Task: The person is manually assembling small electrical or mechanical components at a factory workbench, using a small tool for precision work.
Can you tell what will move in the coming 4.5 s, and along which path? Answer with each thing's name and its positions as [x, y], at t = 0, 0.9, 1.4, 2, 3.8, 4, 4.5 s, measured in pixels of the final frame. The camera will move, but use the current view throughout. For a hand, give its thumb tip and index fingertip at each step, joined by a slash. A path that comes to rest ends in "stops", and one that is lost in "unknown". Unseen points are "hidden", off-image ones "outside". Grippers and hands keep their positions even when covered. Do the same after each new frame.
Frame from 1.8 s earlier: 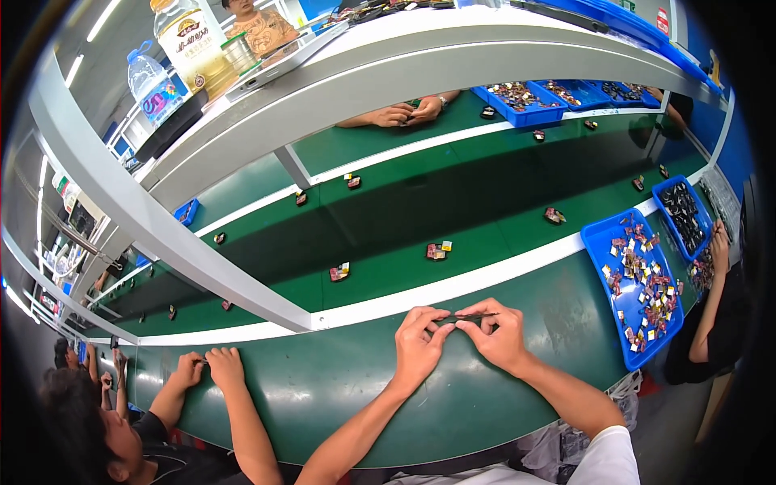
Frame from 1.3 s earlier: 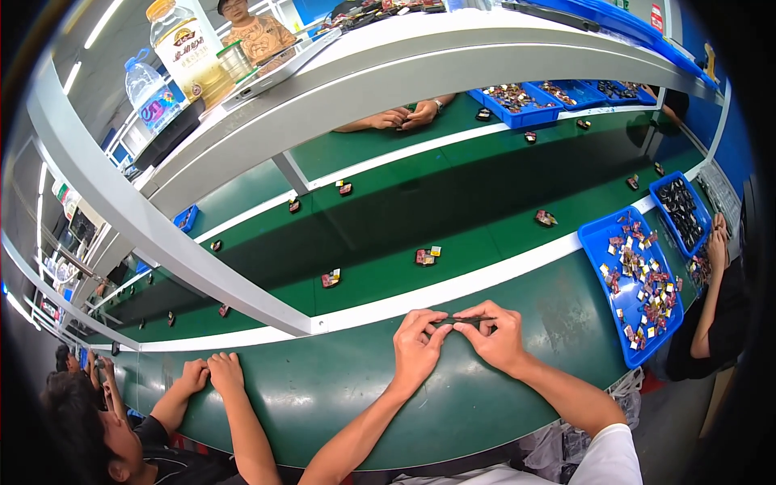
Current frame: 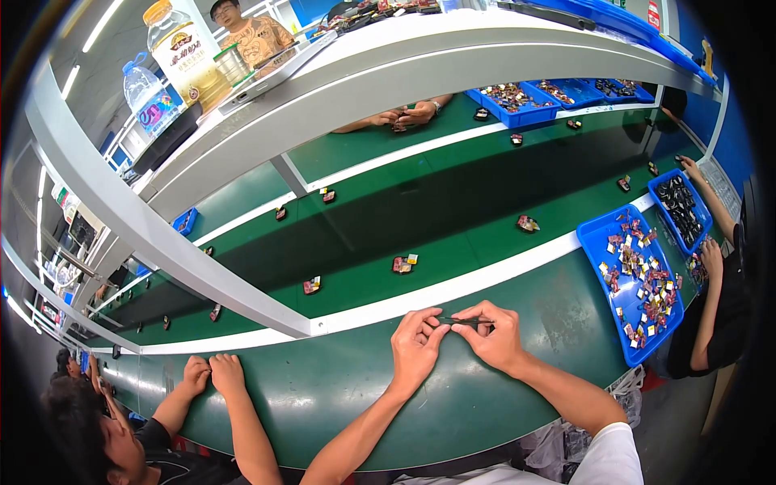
left hand: [445, 327]/[440, 310] [447, 327]/[441, 315] [443, 327]/[442, 315] [441, 324]/[439, 313] [447, 329]/[443, 326] stops

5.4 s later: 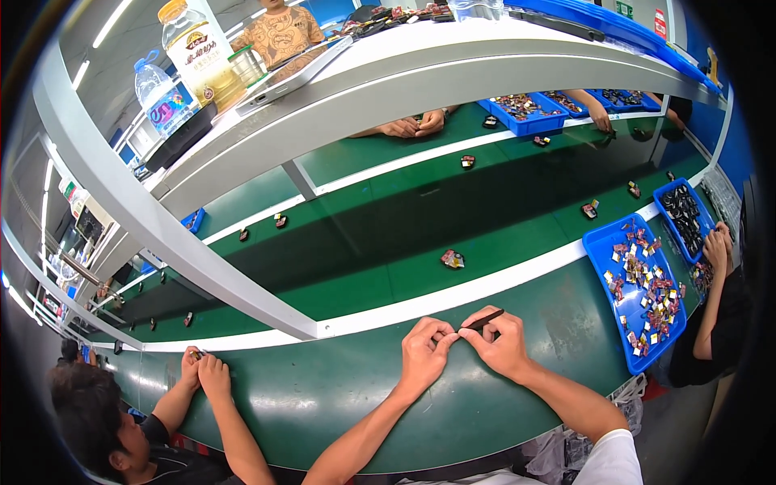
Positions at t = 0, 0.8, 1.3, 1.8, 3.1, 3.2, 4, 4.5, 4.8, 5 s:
left hand: [454, 335]/[451, 333] [457, 335]/[455, 328] [456, 334]/[454, 332] [455, 334]/[453, 331] [455, 334]/[455, 327] [457, 334]/[455, 327] [455, 334]/[452, 326] [454, 334]/[451, 322] stops
right hand: [465, 330]/[471, 328] [464, 332]/[488, 343] [463, 332]/[475, 337] [462, 332]/[468, 331] [461, 332]/[467, 328] [462, 334]/[468, 329] [462, 332]/[469, 326] stops

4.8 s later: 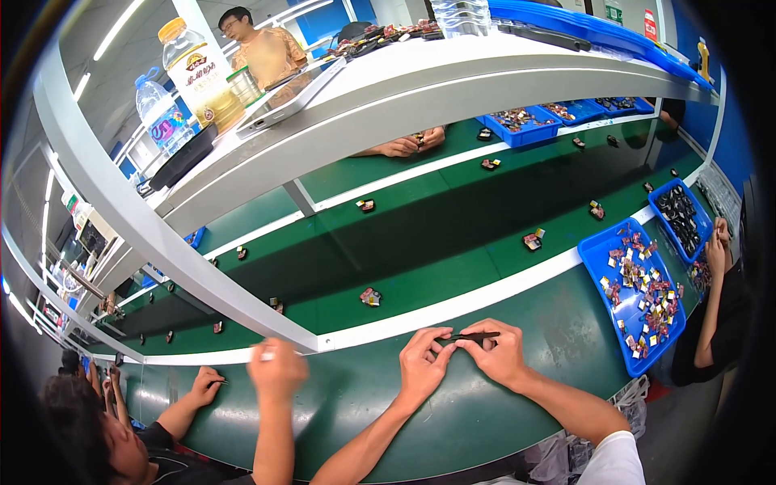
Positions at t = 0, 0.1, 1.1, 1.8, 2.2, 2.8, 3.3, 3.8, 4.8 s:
black tweezers: [470, 336] [471, 336] [470, 336] [467, 328] [463, 329] [466, 329] [489, 319] stops
small black electronic module with yellow-taped battery: [533, 241] [533, 241] [533, 241] [533, 241] [522, 247] [467, 299] [434, 344] stops
left hand: [452, 345]/[449, 329] [450, 345]/[449, 329] [438, 341]/[442, 328] [468, 246]/[469, 246] [493, 245]/[491, 247] [427, 291]/[428, 288] [439, 330]/[441, 324] [443, 332]/[445, 325] [446, 334]/[448, 326]
right hand: [460, 341]/[467, 333] [460, 340]/[467, 332] [460, 341]/[467, 332] [456, 340]/[460, 333] [451, 340]/[457, 329] [454, 341]/[459, 332] [471, 328]/[473, 323] [470, 335]/[476, 327] [471, 334]/[476, 326]

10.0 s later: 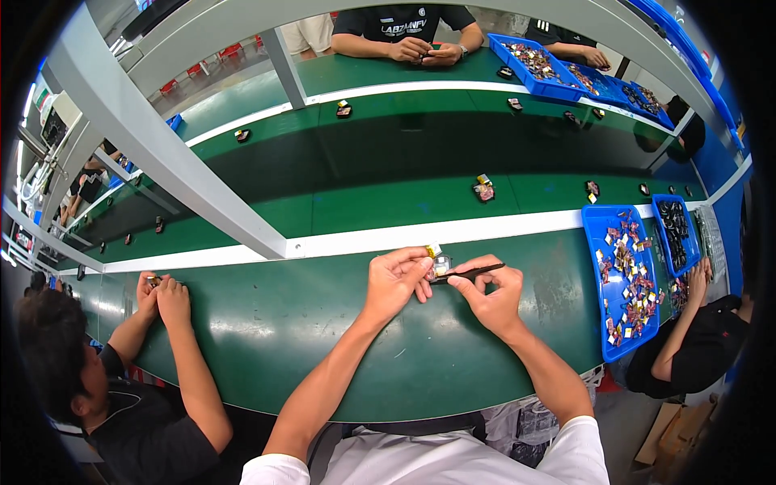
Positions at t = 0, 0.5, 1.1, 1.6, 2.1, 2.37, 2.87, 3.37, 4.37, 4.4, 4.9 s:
black tweezers: [472, 273] [471, 273] [471, 275] [473, 274] [472, 277] [470, 283] [468, 285] [476, 254] [470, 259] stops
small black electronic module with yellow-taped battery: [440, 266] [440, 263] [439, 266] [439, 266] [443, 266] [446, 268] [453, 272] [409, 211] [370, 206] stops
left hand: [428, 260]/[432, 255] [429, 260]/[434, 255] [429, 261]/[433, 256] [428, 260]/[434, 255] [431, 262]/[435, 256] [436, 265]/[435, 256] [436, 265]/[435, 258] [382, 202]/[380, 203] [445, 264]/[448, 256] stops
right hand: [453, 276]/[460, 270] [451, 277]/[458, 270] [451, 278]/[457, 271] [453, 275]/[462, 269] [454, 280]/[460, 274] [450, 282]/[457, 280] [449, 284]/[454, 282] [461, 257]/[470, 259] [455, 264]/[463, 260] stops

